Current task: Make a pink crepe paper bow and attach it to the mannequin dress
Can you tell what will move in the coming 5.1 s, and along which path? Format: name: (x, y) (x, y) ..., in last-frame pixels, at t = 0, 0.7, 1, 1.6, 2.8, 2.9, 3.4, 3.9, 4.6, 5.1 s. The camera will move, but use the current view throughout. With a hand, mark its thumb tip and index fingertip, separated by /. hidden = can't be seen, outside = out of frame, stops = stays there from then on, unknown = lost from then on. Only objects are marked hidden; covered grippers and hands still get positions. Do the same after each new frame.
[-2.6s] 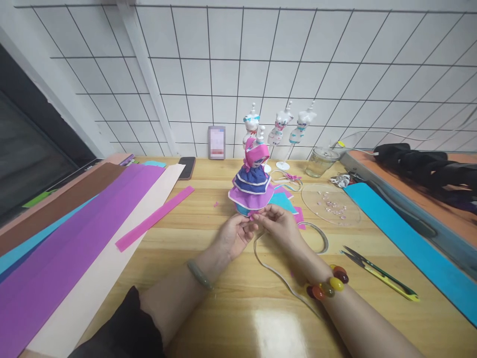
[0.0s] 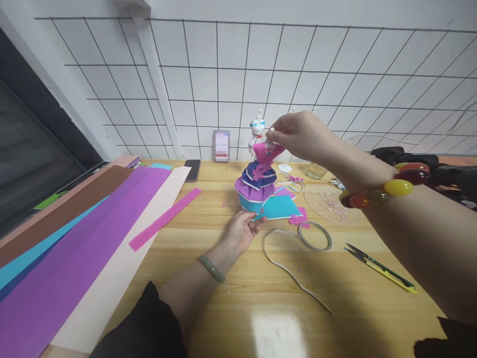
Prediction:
left hand: (255, 214)/(253, 213) (253, 211)/(248, 211) (254, 212)/(248, 211) (254, 213)/(247, 210) (274, 231)/(268, 228) (273, 236)/(269, 233) (278, 248)/(281, 256) (292, 242)/(285, 233) (299, 247)/(293, 242) (297, 242)/(293, 241)
right hand: (268, 134)/(273, 143) (271, 133)/(274, 144) (268, 134)/(273, 145) (265, 137)/(266, 142) (318, 243)/(313, 244) (314, 243)/(309, 245) (287, 242)/(289, 260) (293, 247)/(289, 261) (290, 260)/(295, 277) (376, 264)/(368, 258)

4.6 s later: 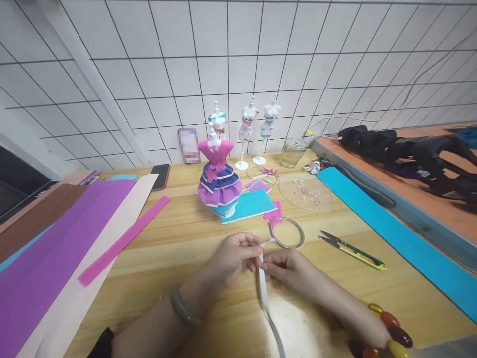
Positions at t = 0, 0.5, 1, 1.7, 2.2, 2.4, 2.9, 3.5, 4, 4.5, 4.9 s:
yellow and black thread snips: (353, 251) (350, 247) (336, 241) (272, 249) (269, 249) (269, 248) (271, 252) (274, 253) (277, 257) (285, 267) (281, 269)
left hand: (267, 250)/(263, 244) (264, 246)/(262, 244) (266, 256)/(264, 242) (269, 257)/(267, 245) (268, 259)/(267, 244) (269, 259)/(267, 245) (269, 260)/(266, 240) (260, 243)/(262, 240) (256, 236)/(254, 240) (259, 238)/(257, 225) (271, 259)/(257, 226)
right hand: (260, 266)/(267, 284) (348, 250)/(341, 243) (348, 244)/(336, 238) (279, 252)/(282, 263) (277, 252)/(275, 263) (277, 252)/(275, 261) (280, 254)/(279, 265) (287, 260)/(281, 260) (291, 265)/(284, 264) (298, 277)/(283, 257) (295, 283)/(283, 262)

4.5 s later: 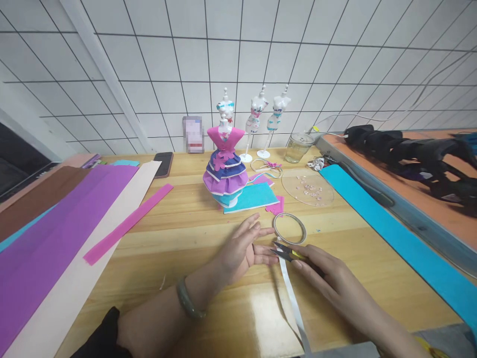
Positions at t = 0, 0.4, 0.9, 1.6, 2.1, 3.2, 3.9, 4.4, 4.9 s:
roll of double-sided tape: (289, 228) (289, 228) (289, 228) (285, 228) (284, 226) (279, 225) (281, 239) stops
yellow and black thread snips: (288, 254) (284, 256) (283, 257) (332, 245) (343, 258) stops
small pink paper bow: hidden hidden hidden (268, 244) (269, 242) (278, 237) (283, 234) (265, 229) (260, 227)
left hand: (263, 227)/(260, 215) (274, 247)/(260, 216) (274, 249)/(260, 218) (265, 239)/(252, 214) (263, 237)/(254, 214) (248, 234)/(251, 212) (256, 234)/(258, 222) (250, 225)/(252, 219) (251, 225)/(251, 218)
right hand: (298, 264)/(284, 246) (295, 270)/(284, 250) (295, 270)/(284, 250) (332, 253)/(332, 243) (274, 252)/(271, 249) (282, 234)/(278, 230) (287, 230)/(280, 225) (258, 218)/(257, 219) (254, 216)/(258, 226)

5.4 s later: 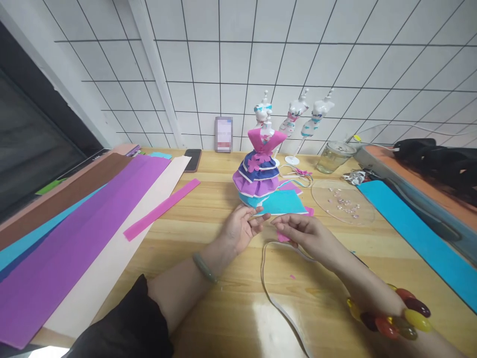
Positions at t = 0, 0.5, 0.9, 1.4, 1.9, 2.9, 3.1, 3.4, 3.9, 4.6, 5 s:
small pink paper bow: (282, 237) (267, 223) (265, 222) (265, 221) (266, 220) (271, 222) (266, 224) (264, 217) (267, 214) (264, 214) (254, 207)
right hand: (277, 225)/(273, 230) (263, 216)/(257, 211) (262, 213)/(257, 208) (262, 212)/(257, 207) (262, 211)/(257, 206) (269, 215)/(264, 199) (266, 217)/(264, 199) (265, 210)/(267, 196) (269, 207)/(270, 197) (268, 214)/(267, 213) (257, 207)/(258, 206)

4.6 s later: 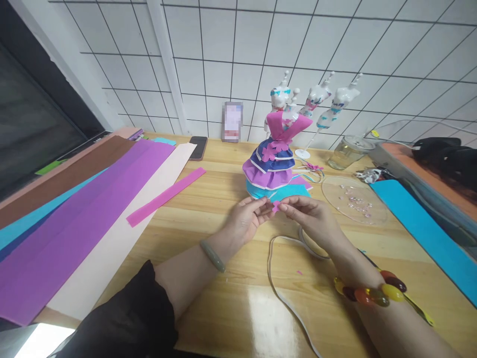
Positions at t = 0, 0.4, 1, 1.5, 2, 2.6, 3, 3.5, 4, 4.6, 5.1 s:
small pink paper bow: (276, 207) (264, 199) (265, 197) (266, 197) (265, 195) (267, 197) (267, 197) (267, 197) hidden hidden hidden
left hand: (267, 199)/(266, 199) (269, 201)/(269, 198) (269, 201)/(271, 197) (271, 207)/(270, 199) (269, 206)/(268, 199) (268, 201)/(267, 198) (271, 204)/(267, 199) (269, 202)/(265, 197) (256, 191)/(258, 194) (257, 196)/(256, 195) (258, 197)/(259, 196)
right hand: (281, 207)/(279, 206) (268, 199)/(268, 198) (269, 196)/(269, 196) (269, 196)/(271, 194) (269, 196)/(271, 195) (324, 167)/(319, 165) (313, 82)/(306, 70) (286, 95)/(284, 101) (292, 94)/(294, 96) (284, 93)/(292, 103) (302, 85)/(301, 100)

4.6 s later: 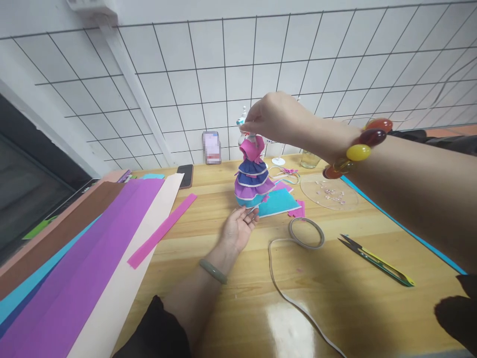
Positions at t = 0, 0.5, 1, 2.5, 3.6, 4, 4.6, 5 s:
left hand: (246, 209)/(245, 208) (247, 210)/(248, 209) (264, 217)/(261, 214) (305, 264)/(302, 256) (310, 256)/(300, 240) (307, 262)/(303, 242) (312, 268)/(310, 258) (310, 257)/(308, 258)
right hand: (243, 129)/(251, 134) (252, 125)/(256, 132) (309, 139)/(302, 144) (304, 239)/(304, 251) (316, 244)/(314, 255) (316, 265)/(308, 267) (313, 256)/(312, 265) (311, 254)/(309, 258)

